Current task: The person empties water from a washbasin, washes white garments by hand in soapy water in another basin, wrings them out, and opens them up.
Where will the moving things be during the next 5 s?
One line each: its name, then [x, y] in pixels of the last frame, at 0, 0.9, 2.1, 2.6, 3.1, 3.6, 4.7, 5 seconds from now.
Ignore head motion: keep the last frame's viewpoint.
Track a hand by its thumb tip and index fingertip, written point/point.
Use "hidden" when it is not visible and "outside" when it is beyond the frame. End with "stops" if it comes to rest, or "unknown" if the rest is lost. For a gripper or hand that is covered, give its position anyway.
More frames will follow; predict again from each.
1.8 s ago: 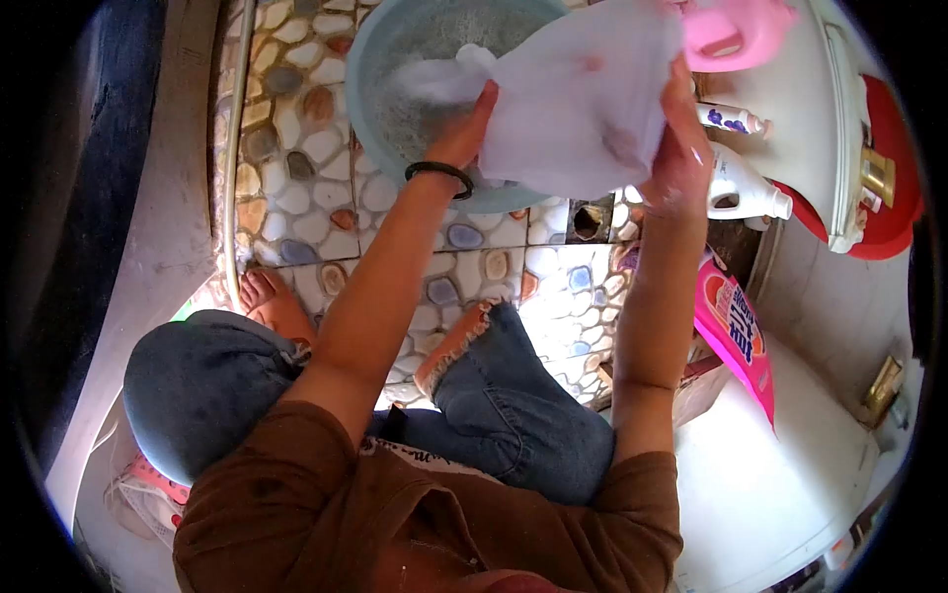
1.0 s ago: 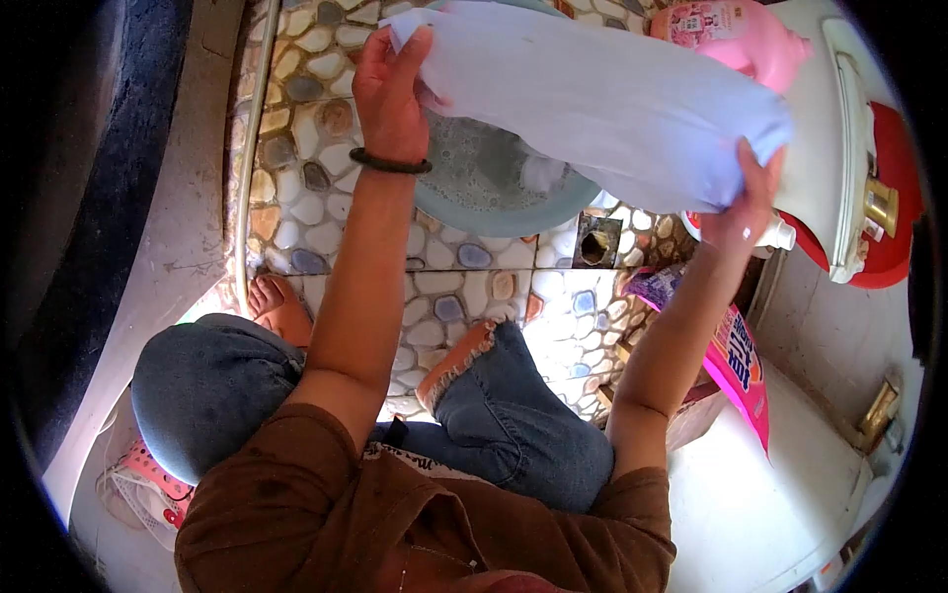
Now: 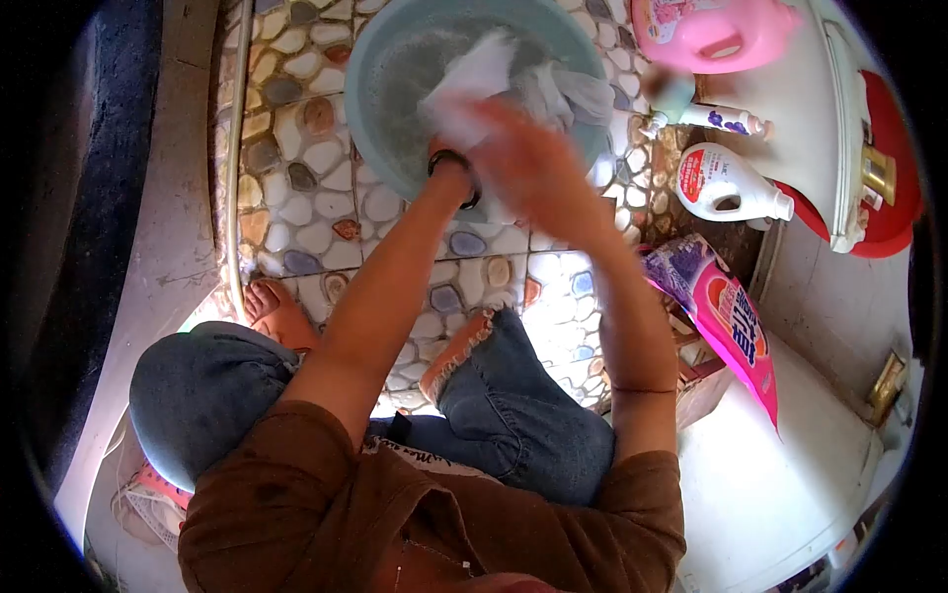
sheer white garment: [496, 86] [473, 124] [452, 106] [441, 93] [442, 91] [445, 99] [419, 83] [340, 71]
left hand: [497, 138]/[482, 118] [501, 90]/[500, 65] [385, 39]/[471, 31] [362, 37]/[487, 17] [365, 30]/[501, 18] [387, 30]/[508, 26] [282, 36]/outside [205, 31]/outside
right hand: [484, 163]/[473, 114] [530, 81]/[518, 90] [447, 85]/[457, 34] [469, 100]/[495, 51] [488, 98]/[523, 56] [491, 79]/[526, 49] [545, 106]/[548, 69] [414, 208]/[436, 144]

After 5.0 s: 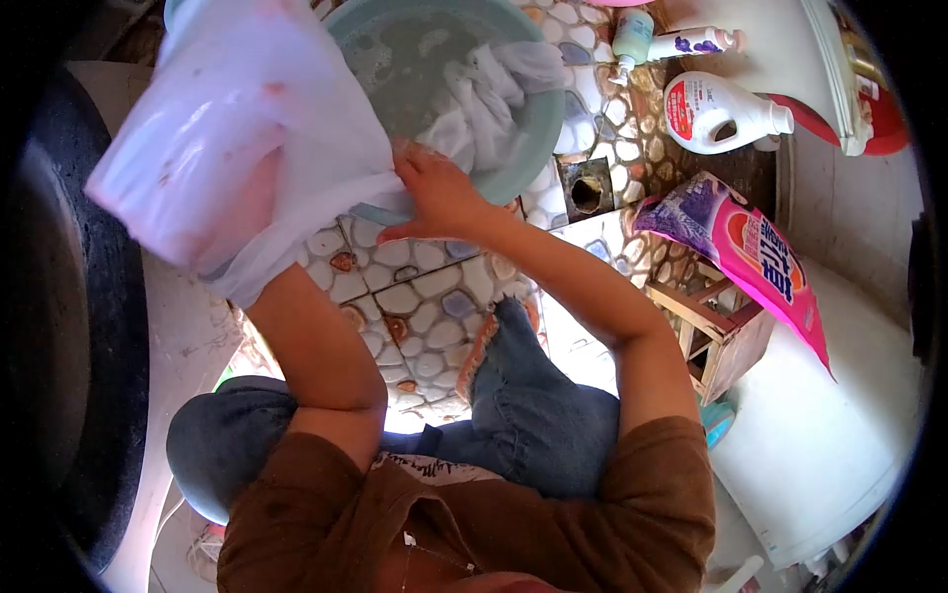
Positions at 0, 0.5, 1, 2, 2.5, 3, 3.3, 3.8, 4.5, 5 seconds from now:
light blue basin with red lettering: [437, 101] [437, 101] [437, 101] [437, 101] [437, 101] [437, 101] [437, 101] [433, 100] [494, 113] [506, 107]
sheer white garment: [252, 141] [263, 139] outside [402, 82] [650, 19] [550, 74] [507, 139] [695, 169] [700, 196] [692, 191]
left hand: [129, 159]/[186, 73] [179, 157]/[229, 101] [368, 57]/[417, 57] [517, 122]/[448, 46] outside [543, 71]/[517, 23] [422, 122]/[425, 59] [321, 102]/[310, 109] [414, 80]/[389, 91] [501, 117]/[476, 124]
right hand: [382, 231]/[387, 163] [491, 78]/[475, 51] unknown

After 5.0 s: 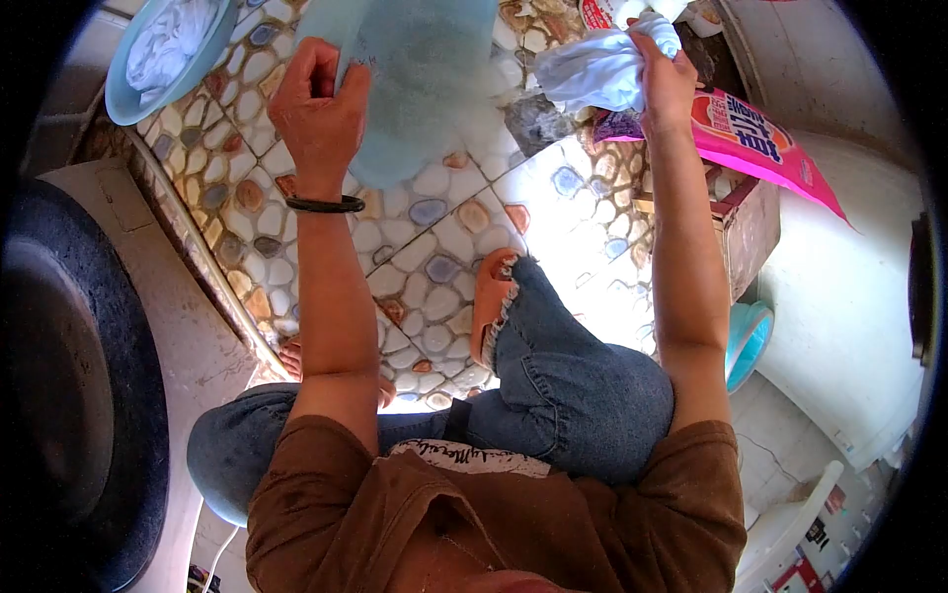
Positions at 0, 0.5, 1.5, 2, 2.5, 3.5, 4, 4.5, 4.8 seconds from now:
light blue basin with red lettering: [400, 67] [361, 14] [71, 188] [53, 207] [62, 140] [184, 56] stops
light blue laundry basin: [170, 47] [170, 47] [170, 47] [157, 23] [283, 53] hidden hidden [326, 70] [353, 71]
sheer white garment: [604, 67] [581, 41] outside hidden hidden hidden hidden hidden hidden
pile of white garments: [170, 44] [170, 44] [170, 44] [160, 21] [265, 56] hidden hidden [273, 57] [311, 64]
left hand: [357, 65]/[335, 79] [358, 44]/[318, 81] [60, 258]/[64, 276] [50, 289]/[58, 308] [56, 225]/[62, 238] unknown
right hand: [632, 32]/[633, 27] [610, 10]/[612, 4] outside [212, 53]/[206, 51] [363, 73]/[354, 70] unknown

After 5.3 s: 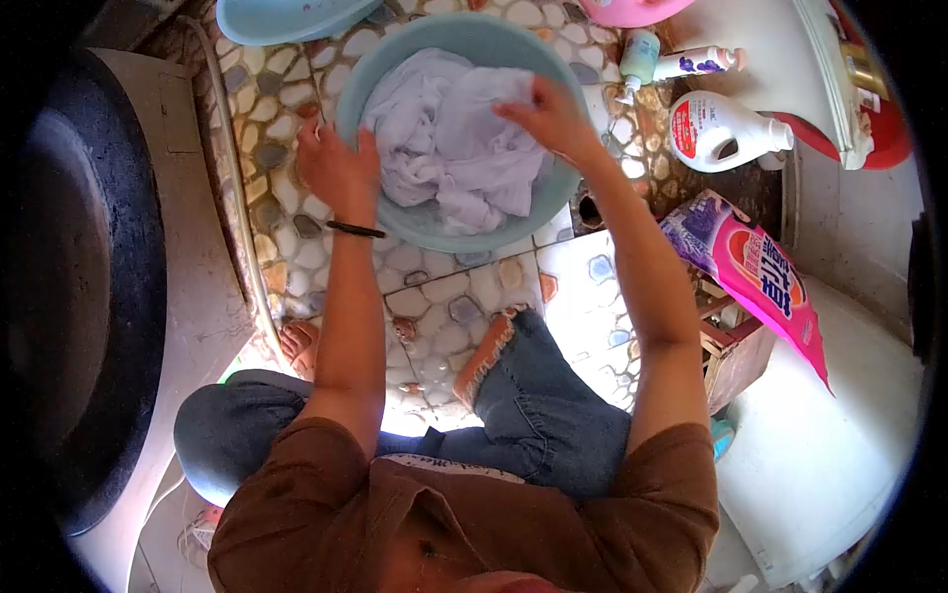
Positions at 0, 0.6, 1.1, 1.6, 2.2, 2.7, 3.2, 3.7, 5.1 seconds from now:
pile of white garments: [452, 141] [466, 128] [475, 180] stops
thin white garment: hidden [449, 70] [451, 91] [550, 83] [536, 106] [467, 119] [482, 85] [456, 98] [513, 83]
left hand: [356, 122]/[333, 120] [473, 98]/[455, 78] [445, 99]/[438, 88] [532, 18]/[566, 28] [509, 102]/[519, 99] [413, 136]/[465, 83] [300, 48]/[360, 5] [455, 59]/[439, 39] [442, 16]/[442, 18]
right hand: [497, 111]/[516, 101] [502, 118]/[506, 84] [536, 105]/[531, 95] [579, 103]/[582, 57] [549, 103]/[542, 84] [532, 96]/[516, 112] [614, 130]/[629, 136] [517, 101]/[497, 110] [630, 48]/[635, 49]

